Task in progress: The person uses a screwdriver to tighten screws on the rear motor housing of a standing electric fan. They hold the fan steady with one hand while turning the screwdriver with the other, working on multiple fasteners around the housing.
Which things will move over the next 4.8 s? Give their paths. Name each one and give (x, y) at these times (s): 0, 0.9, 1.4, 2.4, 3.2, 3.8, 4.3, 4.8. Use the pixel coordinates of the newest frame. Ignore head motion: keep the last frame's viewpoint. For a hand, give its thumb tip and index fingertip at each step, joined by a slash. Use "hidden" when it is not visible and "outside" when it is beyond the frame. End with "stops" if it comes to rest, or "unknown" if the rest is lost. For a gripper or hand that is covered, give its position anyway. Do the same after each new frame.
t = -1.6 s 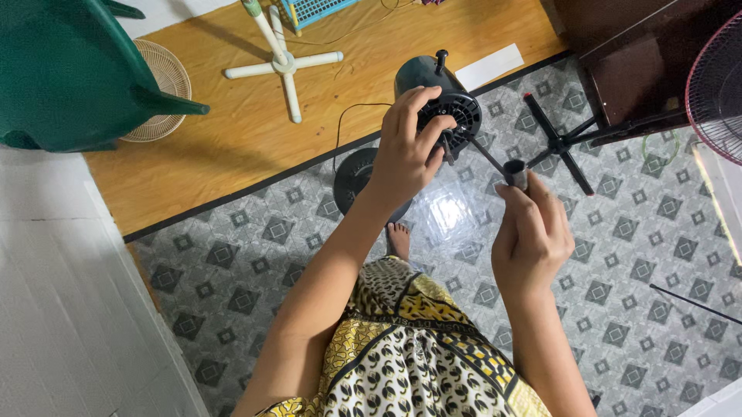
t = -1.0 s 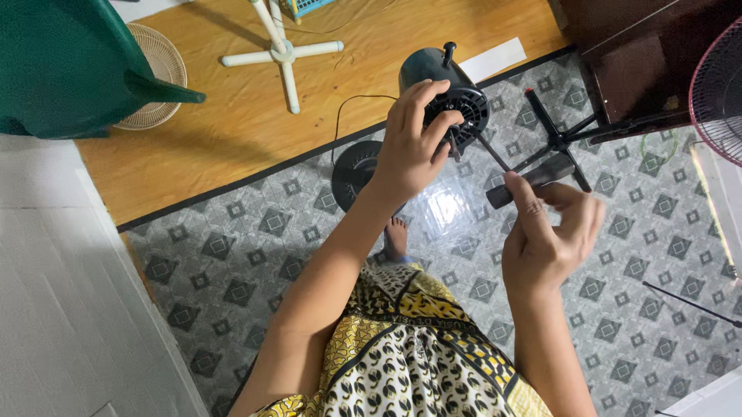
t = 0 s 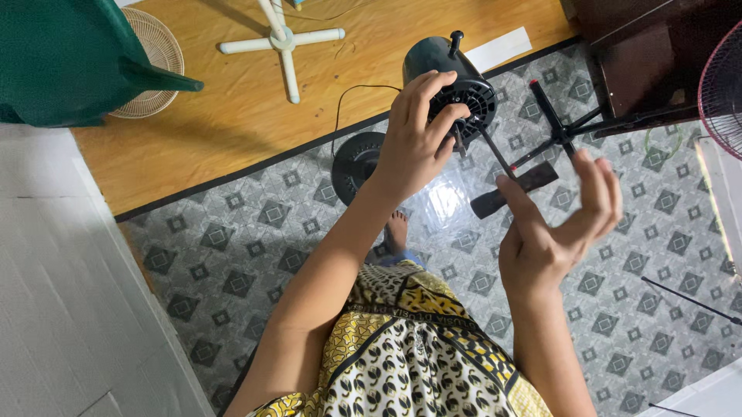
black T-handle screwdriver: (508, 174) (527, 174) (530, 165) (541, 161) (522, 181) (538, 169) (517, 147) (536, 154)
black standing fan without blades or grille: (453, 102) (459, 100) (472, 108) (485, 102) (475, 98) (474, 93) (471, 96) (472, 90)
left hand: (450, 135)/(462, 114) (454, 138)/(469, 112) (434, 129)/(466, 85) (466, 123)/(482, 91) (483, 121)/(485, 111) (483, 117)/(483, 110) (480, 110)/(489, 103) (480, 109)/(487, 102)
right hand: (521, 198)/(503, 177) (536, 184)/(540, 176) (525, 183)/(542, 163) (545, 186)/(548, 176) (532, 208)/(515, 194) (537, 189)/(568, 152) (532, 192)/(519, 159) (551, 178)/(539, 146)

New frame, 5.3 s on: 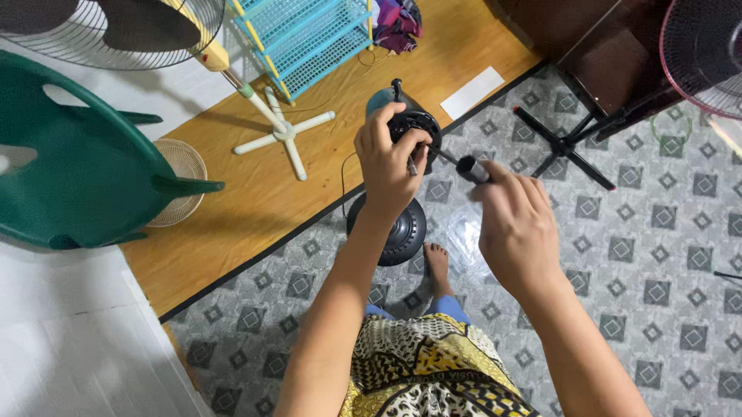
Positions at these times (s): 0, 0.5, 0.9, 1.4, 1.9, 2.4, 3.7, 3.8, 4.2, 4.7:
black T-handle screwdriver: (463, 166) (464, 177) (464, 176) (460, 181) (463, 182) (465, 180) (468, 186) (471, 186) (467, 179) (471, 184)
right hand: (487, 201)/(473, 186) (491, 210)/(465, 183) (476, 204)/(469, 195) (489, 212)/(462, 186) (482, 198)/(477, 195) (488, 215)/(463, 186) (481, 210)/(465, 191) (479, 207)/(467, 194) (490, 201)/(465, 183) (482, 217)/(467, 192)

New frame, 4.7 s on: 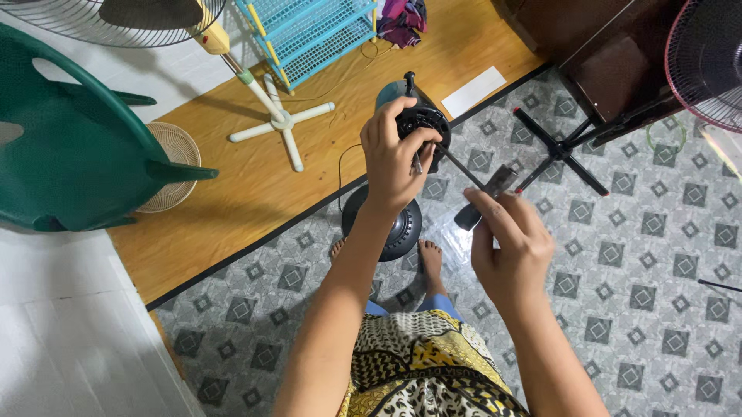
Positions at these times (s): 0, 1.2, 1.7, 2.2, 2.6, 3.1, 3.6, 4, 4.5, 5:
black T-handle screwdriver: (478, 185) (467, 185) (475, 186) (467, 189) (464, 191) (465, 188) (475, 191) (477, 183) (468, 173) (458, 167)
black standing fan without blades or grille: (420, 127) (420, 129) (419, 130) (420, 130) (418, 129) (420, 129) (416, 130) (417, 131) (416, 135) (392, 146)
left hand: (431, 147)/(437, 140) (435, 145)/(432, 142) (431, 149)/(435, 142) (435, 148)/(431, 143) (430, 147)/(434, 143) (433, 149)/(436, 143) (434, 146)/(431, 142) (427, 154)/(427, 131) (400, 158)/(410, 102) (206, 220)/(145, 175)
right hand: (487, 219)/(474, 193) (483, 206)/(483, 205) (494, 222)/(469, 195) (488, 208)/(483, 204) (495, 218)/(465, 199) (489, 216)/(470, 194) (498, 210)/(477, 183) (484, 196)/(472, 184) (486, 196)/(477, 172) (484, 192)/(467, 172)

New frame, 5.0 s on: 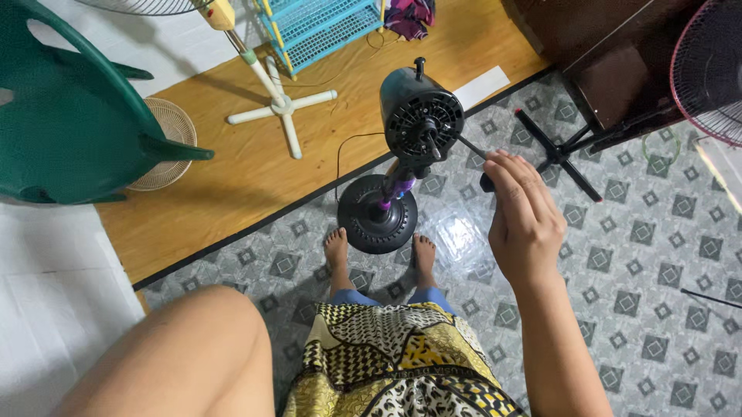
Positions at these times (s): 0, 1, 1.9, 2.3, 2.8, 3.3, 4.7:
black T-handle screwdriver: (481, 155) (475, 157) (499, 159) (495, 165) (484, 171) (494, 167) (497, 173)
black standing fan without blades or grille: (420, 130) (420, 130) (420, 130) (423, 116) (421, 116) (423, 114) (427, 117)
left hand: (230, 180)/(172, 123) (171, 211)/(128, 156) (413, 150)/(410, 114) (439, 145)/(443, 125) (437, 131)/(440, 127) stops
right hand: (504, 184)/(490, 161) (503, 186)/(485, 165) (508, 205)/(489, 174) (496, 194)/(490, 187) (506, 192)/(489, 174) (498, 195)/(493, 174) (511, 195)/(511, 195)

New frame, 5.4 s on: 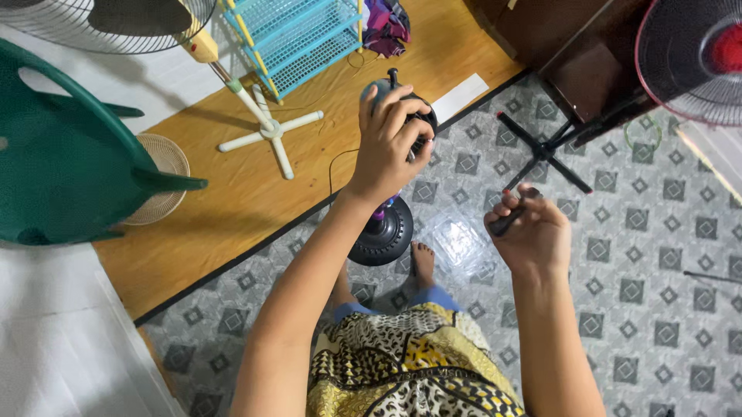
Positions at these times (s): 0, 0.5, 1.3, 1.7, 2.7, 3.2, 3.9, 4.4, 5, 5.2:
black T-handle screwdriver: (511, 213) (505, 204) (478, 228) (479, 229) (497, 244) (560, 303) (593, 351) outside outside outside
black standing fan without blades or grille: (403, 125) (438, 139) (434, 173) (431, 169) (451, 174) (514, 217) (609, 261) (633, 261) (630, 253) (631, 259)
left hand: (429, 141)/(422, 140) (464, 161)/(461, 155) (463, 185)/(465, 180) (429, 180)/(439, 162) (436, 205)/(441, 196) (497, 256)/(499, 243) (573, 219)/(597, 210) (647, 252)/(678, 247) (635, 243)/(674, 241) (630, 243)/(679, 243)
right hand: (529, 204)/(523, 189) (495, 182)/(483, 174) (464, 189)/(459, 184) (466, 185)/(460, 190) (500, 201)/(494, 203) (577, 265)/(568, 263) (617, 317)/(607, 312) outside outside outside

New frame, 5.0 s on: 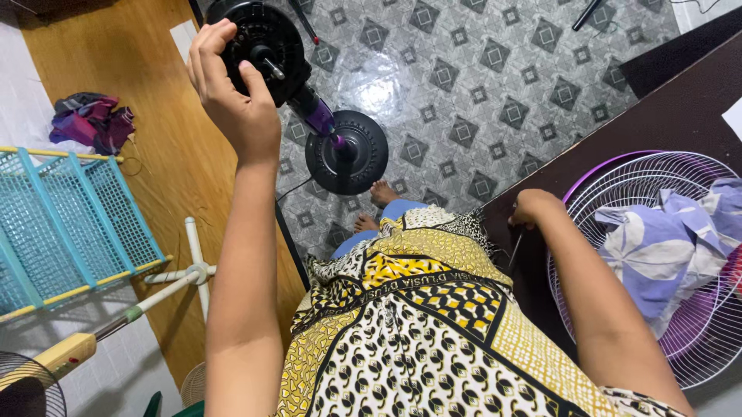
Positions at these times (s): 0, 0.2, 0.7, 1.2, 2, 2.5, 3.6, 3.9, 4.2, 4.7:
black T-handle screwdriver: (517, 237) (522, 184) (365, 83) (281, 95) (278, 100) (280, 98) (248, 88) (278, 94) (264, 105) (255, 81)
black standing fan without blades or grille: (267, 64) (272, 67) (263, 74) (255, 74) (259, 78) (260, 75) (261, 79) (256, 85) (251, 87) (248, 92)
left hand: (245, 67)/(234, 33) (241, 77)/(232, 33) (241, 92)/(205, 45) (234, 84)/(198, 47) (239, 89)/(205, 54) (242, 90)/(208, 54) (249, 98)/(214, 51) (242, 101)/(209, 57) (240, 110)/(205, 63) (241, 114)/(208, 69)
right hand: (512, 223)/(523, 221) (507, 193)/(524, 187) (367, 98)/(364, 79) (290, 105)/(284, 91) (288, 109)/(284, 96) (293, 109)/(287, 97) (273, 89)/(267, 80) (292, 106)/(286, 87) (288, 116)/(288, 109) (277, 112)/(242, 108)

